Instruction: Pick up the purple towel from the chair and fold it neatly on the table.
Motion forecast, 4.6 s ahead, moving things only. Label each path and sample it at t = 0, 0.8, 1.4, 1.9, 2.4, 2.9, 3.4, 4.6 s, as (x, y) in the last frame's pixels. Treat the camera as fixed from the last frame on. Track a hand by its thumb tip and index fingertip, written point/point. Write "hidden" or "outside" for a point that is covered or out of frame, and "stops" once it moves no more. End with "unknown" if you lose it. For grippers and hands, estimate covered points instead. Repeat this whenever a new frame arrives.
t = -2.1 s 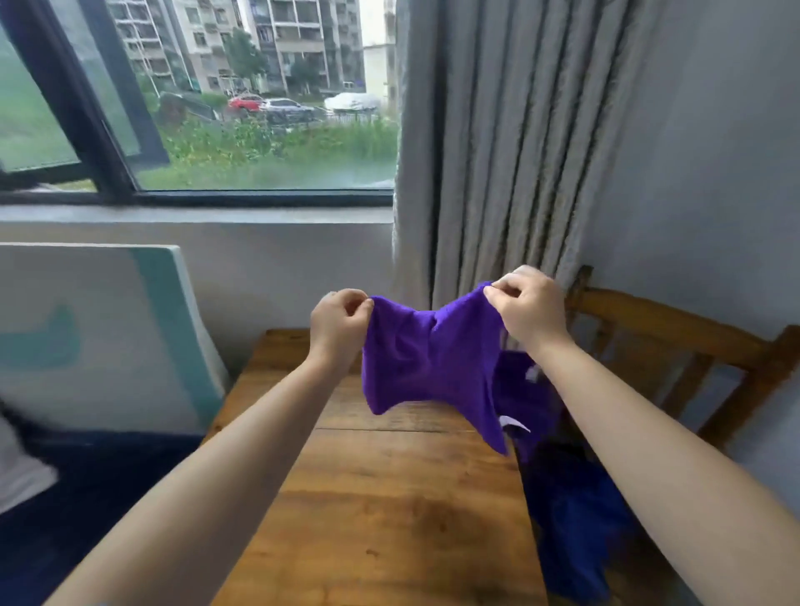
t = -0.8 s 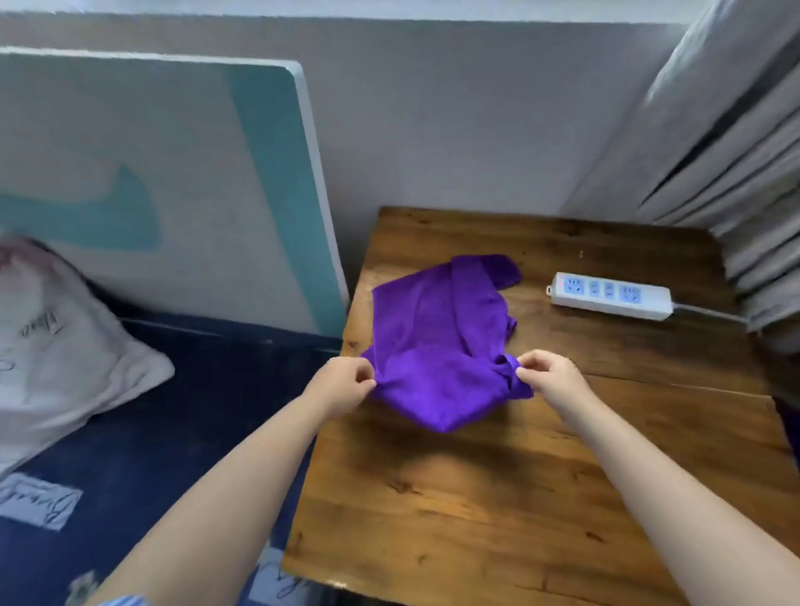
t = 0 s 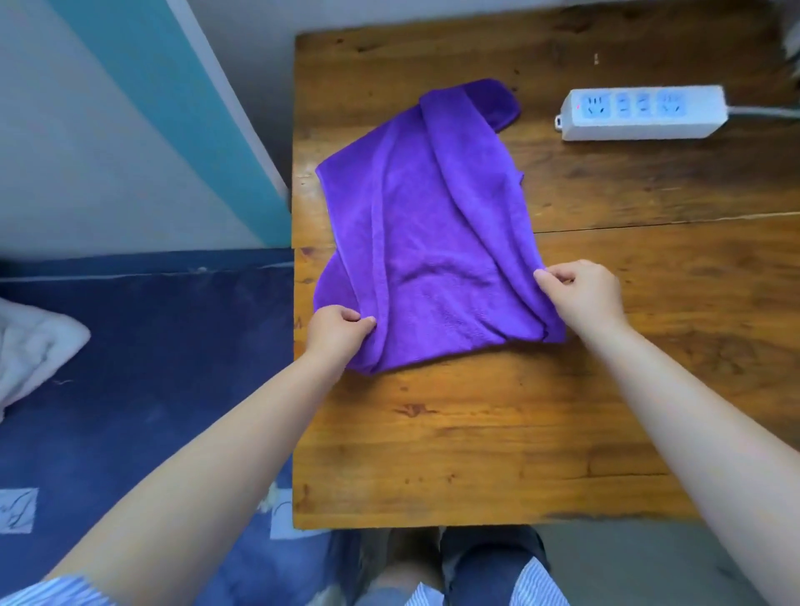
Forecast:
purple towel: (431, 237) outside (445, 217) (450, 320) (453, 330) (456, 318) (457, 331) (446, 331)
left hand: (370, 316)/(370, 329) outside (293, 272)/(297, 278) (315, 435)/(308, 454) (370, 240)/(374, 248) (362, 190)/(357, 186) (333, 268)/(335, 256) (297, 206)/(298, 227)
right hand: (541, 267)/(539, 278) outside (565, 221)/(582, 239) (569, 418)/(584, 418) (559, 214)/(553, 217) (553, 180)/(554, 164) (542, 265)/(551, 263) (540, 187)/(531, 197)

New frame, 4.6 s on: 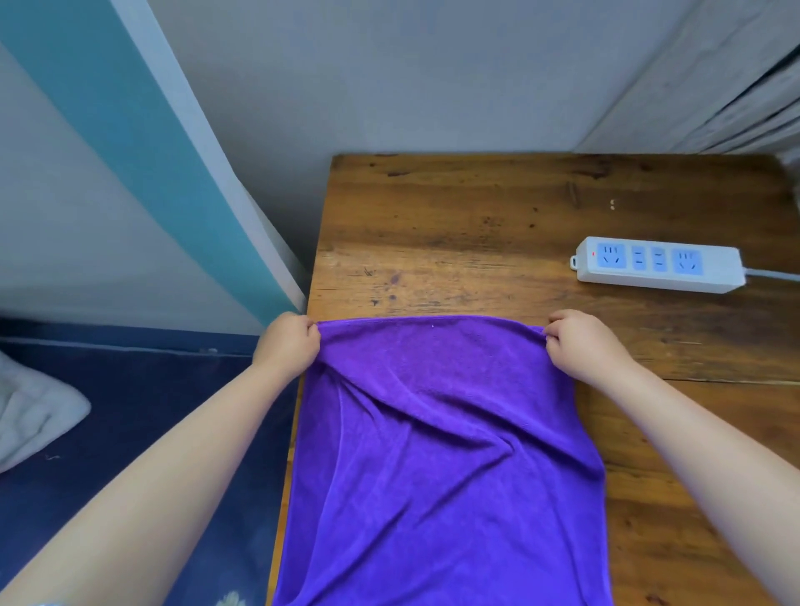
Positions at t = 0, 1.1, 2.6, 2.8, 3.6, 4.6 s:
purple towel: (446, 469) (451, 481) hidden hidden (509, 250) (446, 415)
left hand: (310, 321)/(308, 338) (309, 300)/(306, 305) unknown
right hand: (553, 330)/(543, 333) (598, 326)/(593, 330) unknown

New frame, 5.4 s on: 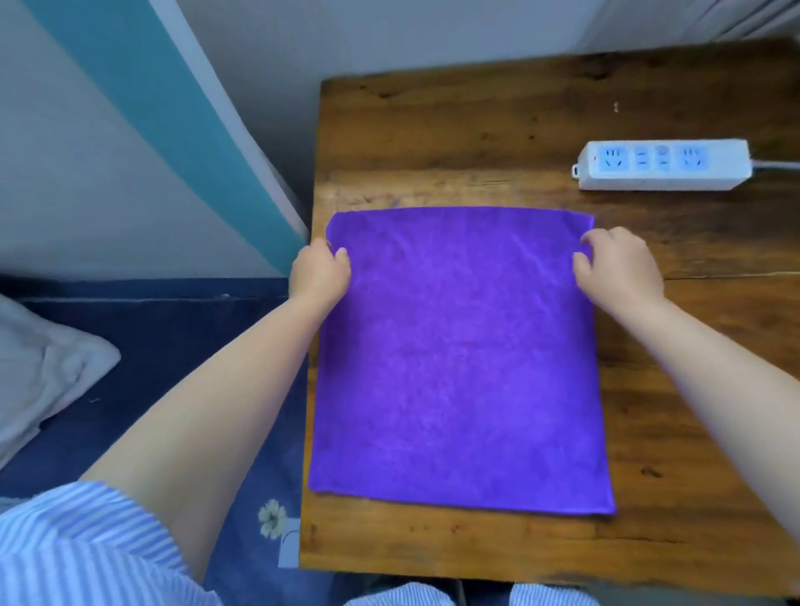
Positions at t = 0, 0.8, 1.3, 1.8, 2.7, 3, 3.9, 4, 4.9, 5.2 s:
purple towel: (460, 354) (465, 348) (462, 342) (463, 343) (460, 385) (460, 413) (454, 428) (453, 431) (460, 413) (456, 414)
left hand: (338, 245)/(324, 246) (338, 224)/(332, 218) (317, 198)/(317, 189) (337, 216)/(346, 189) (292, 360)/(311, 356) (282, 432)/(299, 432) (273, 506)/(287, 507) (296, 498)/(289, 511) (343, 366)/(319, 332) (450, 420)/(435, 371)
right hand: (580, 249)/(589, 234) (590, 210)/(584, 207) (599, 204)/(595, 203) (586, 210)/(585, 183) (638, 371)/(624, 365) (645, 462)/(632, 455) (638, 527)/(628, 523) (622, 525)/(617, 523) (582, 390)/(607, 355) (575, 448)/(615, 418)

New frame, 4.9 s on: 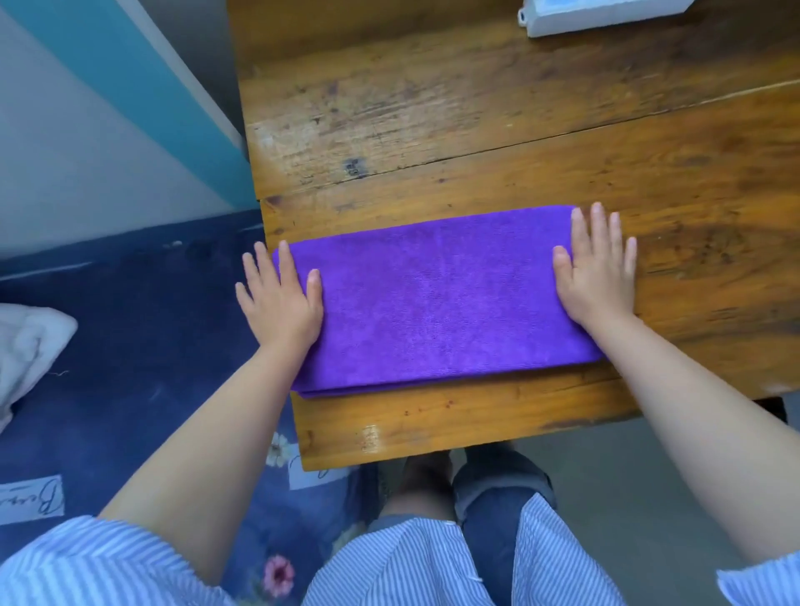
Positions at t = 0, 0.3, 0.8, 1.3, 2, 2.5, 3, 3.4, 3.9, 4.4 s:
purple towel: (438, 297) (433, 298) (432, 302) (421, 306) (337, 310) (343, 311) (343, 319) (349, 316) stops
left hand: (309, 273)/(277, 243) (428, 304)/(405, 260) (440, 303)/(415, 260) (376, 320)/(359, 286) (221, 381)/(230, 371) (292, 340)/(296, 342) (281, 375)/(271, 339) (319, 300)/(307, 258) (325, 315)/(314, 275) (344, 436)/(328, 384)
right hand: (556, 250)/(576, 211) (555, 306)/(590, 270) (554, 301)/(576, 297) (534, 286)/(541, 286) (322, 344)/(324, 320) (412, 392)/(385, 361) (370, 402)/(375, 357) (355, 291)/(357, 245) (389, 373)/(394, 328) (421, 387)/(403, 377)

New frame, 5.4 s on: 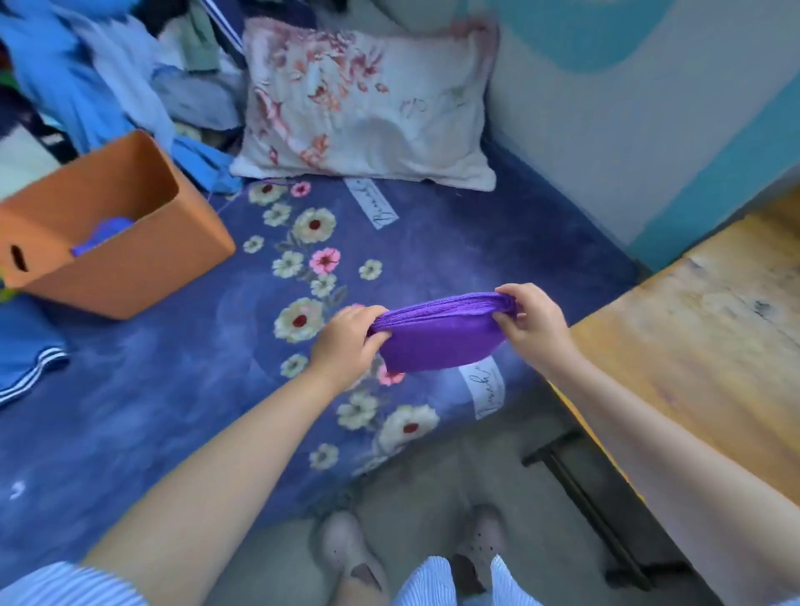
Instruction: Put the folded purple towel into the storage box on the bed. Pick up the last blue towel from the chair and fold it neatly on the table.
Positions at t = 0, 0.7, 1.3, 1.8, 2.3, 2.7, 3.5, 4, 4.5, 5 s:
purple towel: (441, 332) outside outside (10, 156) (154, 224) (158, 220) (172, 227) (113, 202) stops
left hand: (383, 328)/(383, 309) outside outside outside (108, 214)/(110, 224) (111, 202)/(106, 209) (152, 223)/(144, 213) (35, 154)/(42, 153) outside (417, 316)/(439, 279)
right hand: (501, 312)/(496, 292) (42, 276)/(35, 261) (7, 164)/outside (46, 120)/(42, 113) (153, 181)/(160, 179) (157, 176)/(164, 169) (169, 211)/(172, 198) (65, 130)/(69, 131) (12, 56)/(6, 41) (614, 449)/(628, 326)

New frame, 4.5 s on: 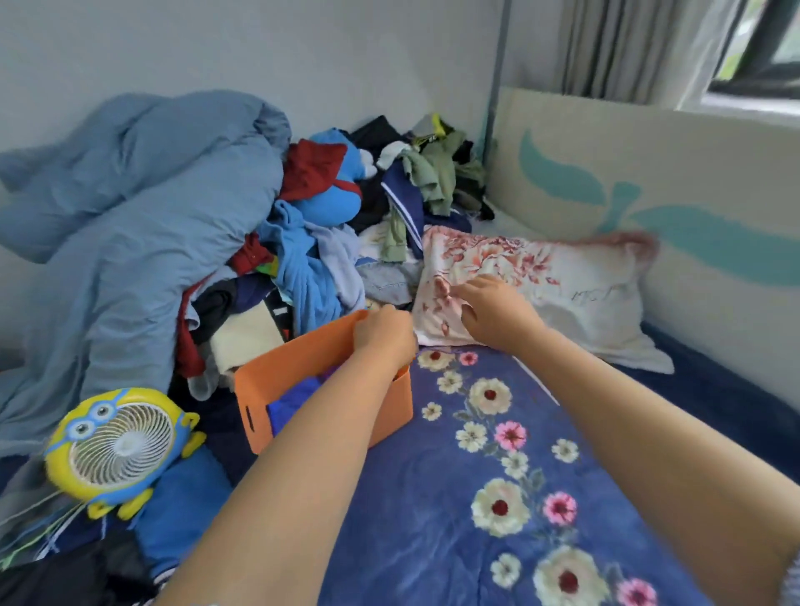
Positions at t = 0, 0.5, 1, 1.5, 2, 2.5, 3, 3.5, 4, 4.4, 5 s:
left hand: (400, 325)/(397, 322) outside unknown

